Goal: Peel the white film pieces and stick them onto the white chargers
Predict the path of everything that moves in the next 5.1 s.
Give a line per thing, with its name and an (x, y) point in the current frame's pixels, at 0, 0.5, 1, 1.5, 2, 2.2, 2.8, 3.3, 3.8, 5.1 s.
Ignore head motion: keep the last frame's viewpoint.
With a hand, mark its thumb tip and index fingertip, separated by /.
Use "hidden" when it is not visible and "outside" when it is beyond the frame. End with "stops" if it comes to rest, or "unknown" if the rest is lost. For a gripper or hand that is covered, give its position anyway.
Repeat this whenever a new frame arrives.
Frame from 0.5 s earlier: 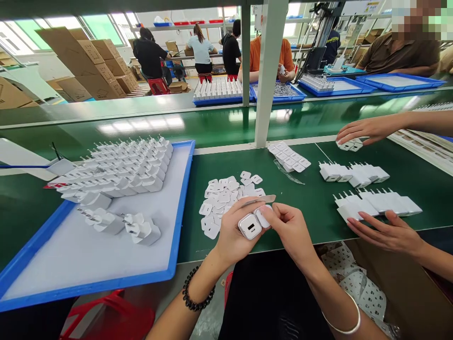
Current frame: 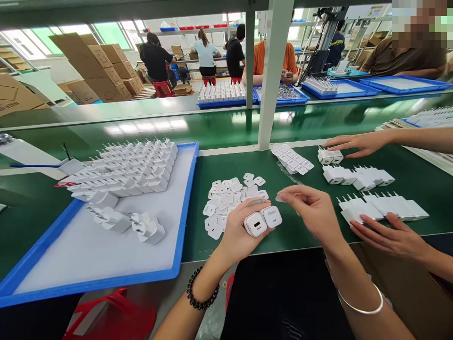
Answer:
pair of white chargers: (263, 221) (257, 216) (259, 217) (260, 219) (263, 220) (263, 221) (262, 220) (261, 219) (257, 221) (274, 268)
white film piece: (273, 217) (266, 210) (267, 210) (268, 211) (269, 212) (269, 213) (268, 212) (267, 211) (266, 216) (289, 252)
white film piece: (280, 199) (282, 218) (261, 226) (261, 226) (264, 228) (265, 228) (262, 227) (260, 225) (251, 224) (262, 260)
left hand: (275, 227)/(274, 208) (266, 217)/(265, 200) (265, 219)/(266, 200) (265, 220)/(269, 202) (264, 221)/(272, 205) (264, 221)/(272, 206) (262, 220)/(271, 206) (260, 218)/(269, 204) (263, 220)/(268, 204) (287, 258)/(293, 235)
right hand: (281, 195)/(279, 199) (278, 224)/(283, 218) (262, 228)/(275, 238) (262, 228)/(276, 237) (264, 229)/(276, 237) (265, 228)/(277, 237) (261, 228)/(279, 237) (258, 224)/(278, 236) (252, 220)/(258, 197) (282, 259)/(277, 237)

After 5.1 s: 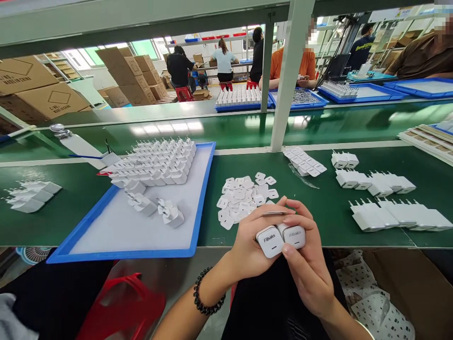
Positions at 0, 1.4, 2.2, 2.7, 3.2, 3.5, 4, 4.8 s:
pair of white chargers: (280, 239) (285, 246) hidden hidden (180, 191) stops
pair of white chargers: (401, 183) (401, 183) (401, 183) (401, 183) (401, 183) (407, 174) (383, 198) (309, 268)
white film piece: hidden hidden hidden hidden hidden hidden (330, 215) (300, 232)
left hand: (293, 243)/(299, 222) (303, 257)/(301, 233) (225, 202)/(233, 193) (212, 186)/(204, 186) (223, 179)/(227, 179) (279, 217)/(280, 208) (317, 228)/(330, 210) (337, 298)/(335, 262)
right hand: (289, 243)/(284, 223) (293, 242)/(288, 230) (292, 227)/(286, 217) (330, 230)/(322, 225) unknown

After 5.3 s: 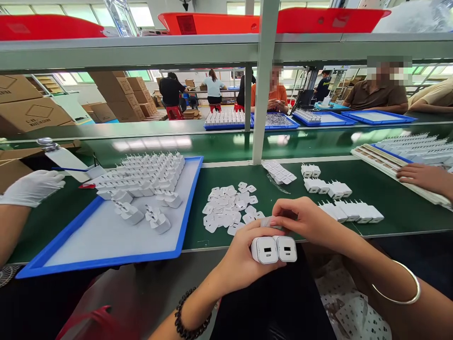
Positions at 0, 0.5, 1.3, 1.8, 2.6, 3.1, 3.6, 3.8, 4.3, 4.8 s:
pair of white chargers: (274, 249) (266, 238) (267, 236) (269, 239) (269, 243) (268, 242) (265, 240) (265, 243) (266, 250) (270, 260)
white film piece: (268, 222) (282, 211) (291, 209) (283, 233) (281, 237) (278, 234) (275, 235) (275, 238) (276, 246) (281, 259)
white film piece: hidden hidden hidden (260, 220) (260, 224) (261, 222) (261, 222) (260, 222) (264, 229) (268, 233)
left hand: (287, 264)/(286, 240) (281, 252)/(279, 227) (281, 244)/(278, 225) (273, 238)/(275, 221) (271, 239)/(275, 223) (269, 239)/(274, 223) (278, 245)/(275, 225) (277, 247)/(275, 226) (276, 256)/(281, 236) (284, 273)/(282, 248)
right hand: (271, 220)/(277, 226) (281, 208)/(282, 215) (290, 211)/(291, 215) (284, 233)/(290, 251) (280, 235)/(294, 254) (275, 234)/(290, 253) (279, 230)/(286, 254) (284, 229)/(287, 258) (276, 237)/(284, 265) (274, 232)/(279, 239)

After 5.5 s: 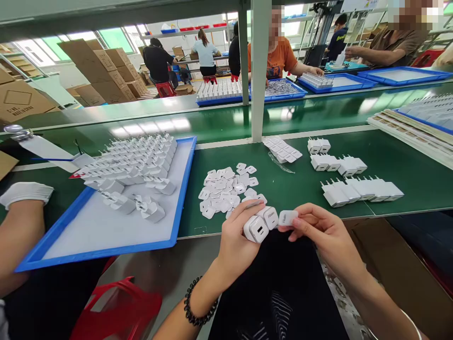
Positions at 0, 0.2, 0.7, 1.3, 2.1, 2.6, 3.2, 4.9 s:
pair of white chargers: (261, 224) (263, 225) (264, 229) (264, 231) (265, 230) (267, 227) (274, 238) hidden
white film piece: (271, 218) (272, 217) (274, 217) (272, 220) (273, 218) (276, 221) (285, 234) hidden
white film piece: (287, 218) (283, 230) (267, 236) (268, 241) (266, 236) (263, 232) (263, 242) hidden
left hand: (265, 224)/(269, 208) (264, 224)/(270, 208) (265, 227)/(273, 210) (265, 231)/(274, 213) (263, 227)/(273, 212) (270, 227)/(275, 213) (283, 237)/(286, 220) unknown
right hand: (289, 219)/(290, 219) (285, 229)/(288, 235) (271, 233)/(280, 250) (269, 237)/(281, 253) (265, 230)/(282, 250) (267, 230)/(287, 250) (266, 240)/(274, 211) (288, 225)/(280, 225)

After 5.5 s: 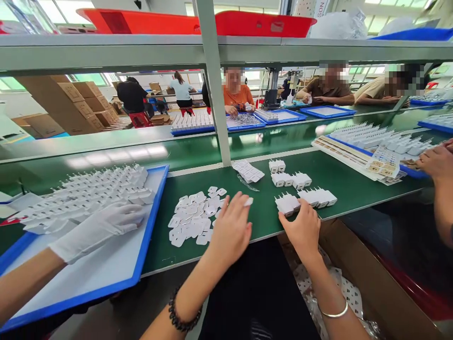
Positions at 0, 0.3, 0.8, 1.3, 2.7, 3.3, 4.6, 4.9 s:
pair of white chargers: (288, 204) (264, 229) (252, 263) (243, 252) (264, 305) (241, 291) (278, 308) (268, 303)
white film piece: (248, 201) (260, 215) (250, 231) (256, 230) (252, 247) (253, 256) (284, 296) (274, 292)
white film piece: hidden hidden hidden hidden hidden hidden (270, 283) (260, 280)
left hand: (246, 221)/(251, 203) (259, 235)/(268, 219) (265, 271)/(268, 250) (254, 265)/(254, 239) (282, 323)/(272, 287) (254, 294)/(246, 270) (279, 308)/(281, 284) (270, 302)/(272, 280)
right hand: (283, 212)/(297, 201) (257, 235)/(264, 218) (249, 228)/(255, 234) (256, 225)/(249, 228) (250, 244)/(251, 238) (252, 251)/(258, 256) (283, 297)/(297, 314) (273, 295)/(288, 310)

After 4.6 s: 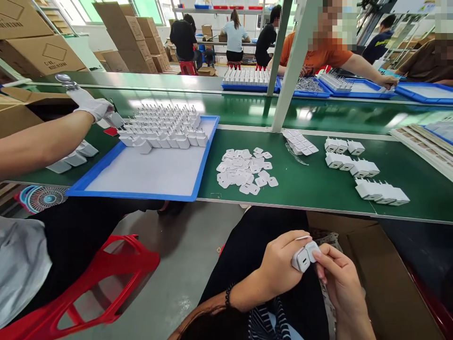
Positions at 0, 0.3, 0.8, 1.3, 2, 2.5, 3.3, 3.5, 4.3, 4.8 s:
pair of white chargers: (305, 257) (298, 250) (291, 249) (289, 248) (288, 251) (288, 251) (284, 249) (283, 248) (285, 257) (292, 266)
white film piece: (312, 251) (306, 245) (300, 244) (300, 243) (298, 246) (297, 245) (295, 247) (294, 247) (298, 258) (305, 268)
white film piece: (302, 237) (294, 232) (285, 230) (283, 228) (282, 231) (282, 231) (281, 229) (281, 227) (285, 234) (289, 239)
left hand: (305, 258)/(315, 242) (300, 250)/(309, 235) (295, 246)/(304, 232) (296, 247)/(302, 230) (294, 249)/(301, 231) (291, 248)/(300, 232) (302, 264)/(299, 236) (303, 268)/(299, 236) (306, 281)/(306, 246) (312, 291)/(312, 262)
right hand: (313, 251)/(320, 268) (306, 246)/(314, 262) (301, 241)/(310, 260) (306, 242)/(313, 261) (301, 244)/(309, 264) (299, 242)/(309, 263) (296, 243)/(312, 267) (298, 240)/(310, 265) (302, 252)/(311, 273) (289, 239)/(299, 239)

